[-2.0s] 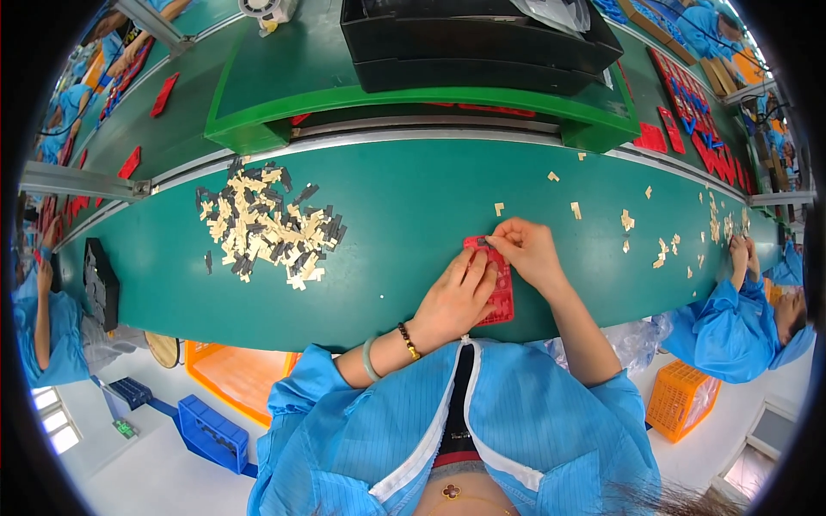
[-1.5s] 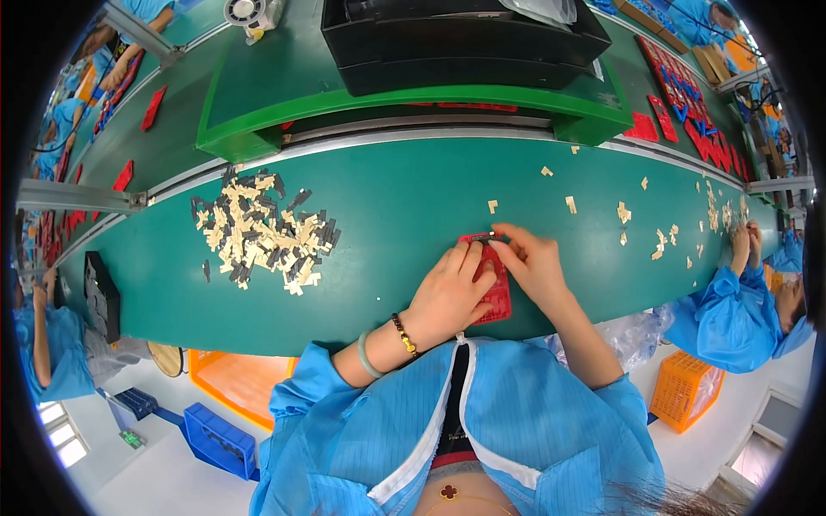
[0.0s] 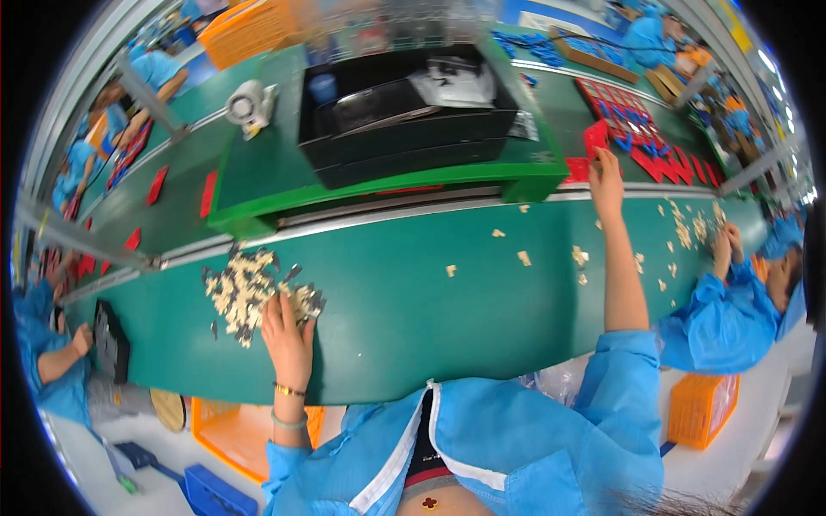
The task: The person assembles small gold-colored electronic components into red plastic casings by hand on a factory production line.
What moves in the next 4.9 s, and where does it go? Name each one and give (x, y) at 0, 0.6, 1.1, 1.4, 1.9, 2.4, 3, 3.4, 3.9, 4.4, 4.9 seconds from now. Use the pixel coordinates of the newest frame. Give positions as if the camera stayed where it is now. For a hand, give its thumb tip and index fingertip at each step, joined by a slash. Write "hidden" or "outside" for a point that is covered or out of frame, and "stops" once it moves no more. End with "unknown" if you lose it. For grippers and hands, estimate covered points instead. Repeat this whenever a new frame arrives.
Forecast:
red plastic casing: (596, 139) (565, 208) (587, 179) (562, 187) stops
red plastic casing: hidden hidden hidden hidden (326, 217) (397, 312) (396, 320) stops
small black and gold component: hidden hidden hidden hidden hidden (347, 293) (334, 302) (353, 300) (409, 305) (411, 317) (417, 336)
left hand: (307, 324)/(286, 295) (288, 301)/(288, 286) (282, 292)/(279, 276) (284, 310)/(280, 313) (333, 367)/(342, 351) (333, 300)/(353, 278) (317, 305)/(344, 295) (340, 307)/(343, 291) (401, 326)/(400, 324) (401, 328)/(403, 315) (401, 321)/(402, 313)
right hand: (589, 172)/(593, 154) (574, 233)/(572, 223) (582, 179)/(590, 166) (443, 241)/(435, 226) (356, 236)/(342, 225) (415, 332)/(404, 317) (338, 304)/(329, 297) (364, 300)/(364, 288) (422, 303)/(419, 303) (420, 323)/(428, 306) (432, 334)/(438, 322)

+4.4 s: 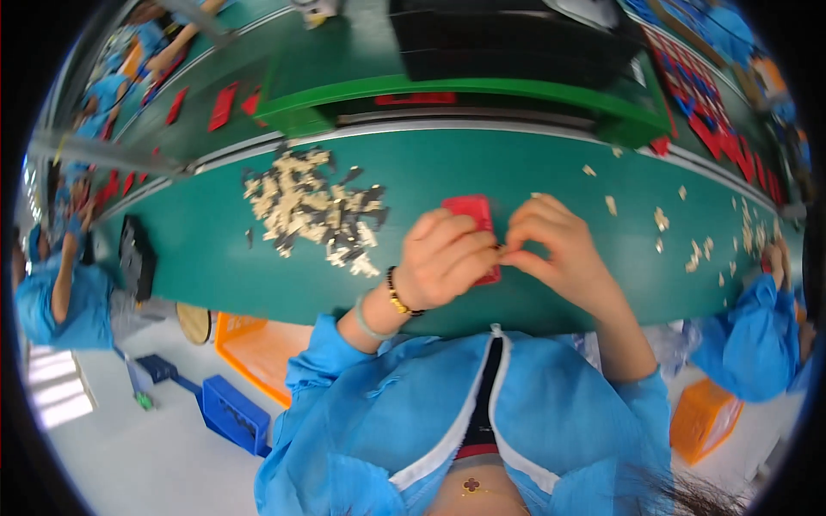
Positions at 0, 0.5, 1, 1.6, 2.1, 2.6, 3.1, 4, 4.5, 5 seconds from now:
red plastic casing: (474, 235) (474, 235) (474, 235) (482, 244) (481, 245) (481, 242) (483, 246) (596, 199) (480, 111) (480, 111)
small black and gold component: (499, 250) (499, 275) (485, 235) (473, 204) (472, 204) (473, 201) hidden hidden hidden hidden
left hand: (484, 261)/(492, 247) (485, 253)/(490, 244) (455, 212)/(449, 183) (484, 260)/(479, 227) (482, 258)/(479, 229) (481, 257)/(478, 226) (477, 246)/(478, 213) (420, 240)/(407, 195) (442, 253)/(448, 218) (488, 250)/(498, 216)
right hand: (508, 260)/(522, 242) (514, 275)/(526, 263) (487, 215)/(493, 205) (477, 198)/(484, 201) (479, 200)/(486, 205) (483, 202)/(488, 195) (490, 224)/(494, 212) (564, 245)/(577, 236) (624, 100)/(622, 85) (626, 82)/(638, 69)

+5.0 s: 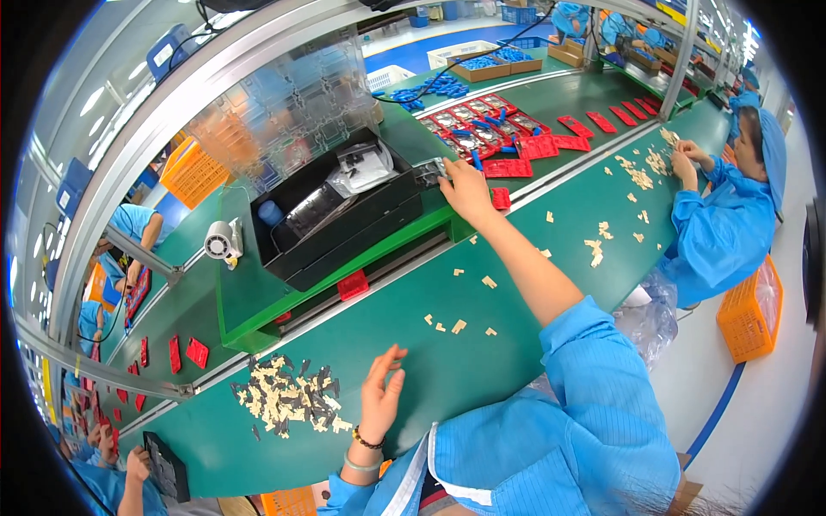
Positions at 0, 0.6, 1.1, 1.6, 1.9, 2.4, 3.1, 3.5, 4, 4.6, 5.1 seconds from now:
red plastic casing: hidden hidden hidden hidden hidden hidden hidden (506, 162) (457, 328) (425, 345) (402, 358)
red casing with black patch: hidden hidden hidden hidden hidden hidden hidden hidden (406, 242) (377, 281) hidden
left hand: (402, 374)/(397, 349) (352, 354)/(349, 319) (349, 350)/(350, 310) (338, 377)/(394, 332) (428, 464)/(419, 394) (420, 372)/(396, 337) (413, 256)/(405, 248) (468, 409)/(480, 391) (397, 447)/(393, 428) (324, 402)/(318, 395) (335, 389)/(322, 380)
right hand: (437, 185)/(439, 166) (349, 352)/(347, 305) (373, 385)/(356, 332) (385, 469)/(340, 451) (402, 392)/(384, 346) (533, 235)/(542, 213) (551, 203)/(552, 187) (501, 190)/(496, 181) (484, 337)/(472, 322) (419, 294)/(407, 276) (451, 359)/(426, 351)

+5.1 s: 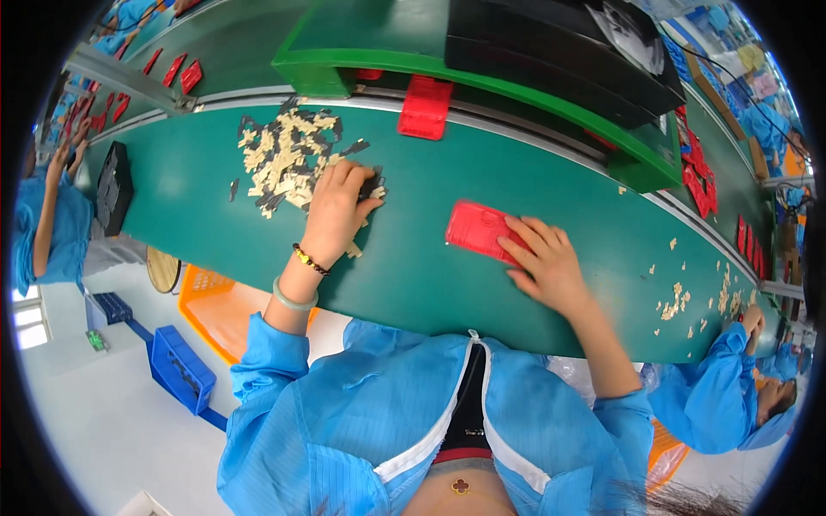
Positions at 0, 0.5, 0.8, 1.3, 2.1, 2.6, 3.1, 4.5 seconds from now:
red plastic casing: (489, 232) (541, 243) (541, 243) (541, 243) (541, 243) (541, 243) (541, 243) (491, 247)
red casing with black patch: hidden hidden (556, 179) (549, 244) stops
small black and gold component: (370, 187) (372, 180) (403, 177) (489, 252) (512, 267) (514, 277) (500, 235) (481, 215)
left hand: (373, 197)/(367, 177) (365, 177)/(364, 173) (394, 169)/(404, 167) (486, 276)/(488, 265) (506, 291)/(505, 282) (505, 280)/(513, 271) (480, 235)/(501, 214) (475, 261)/(478, 233)
right hand: (516, 270)/(506, 242) (532, 120)/(542, 105) (543, 228)/(554, 202) (511, 246)/(501, 224) (524, 265)/(518, 259) (512, 288)/(530, 276) (557, 265)/(570, 241) (490, 214)/(494, 216)

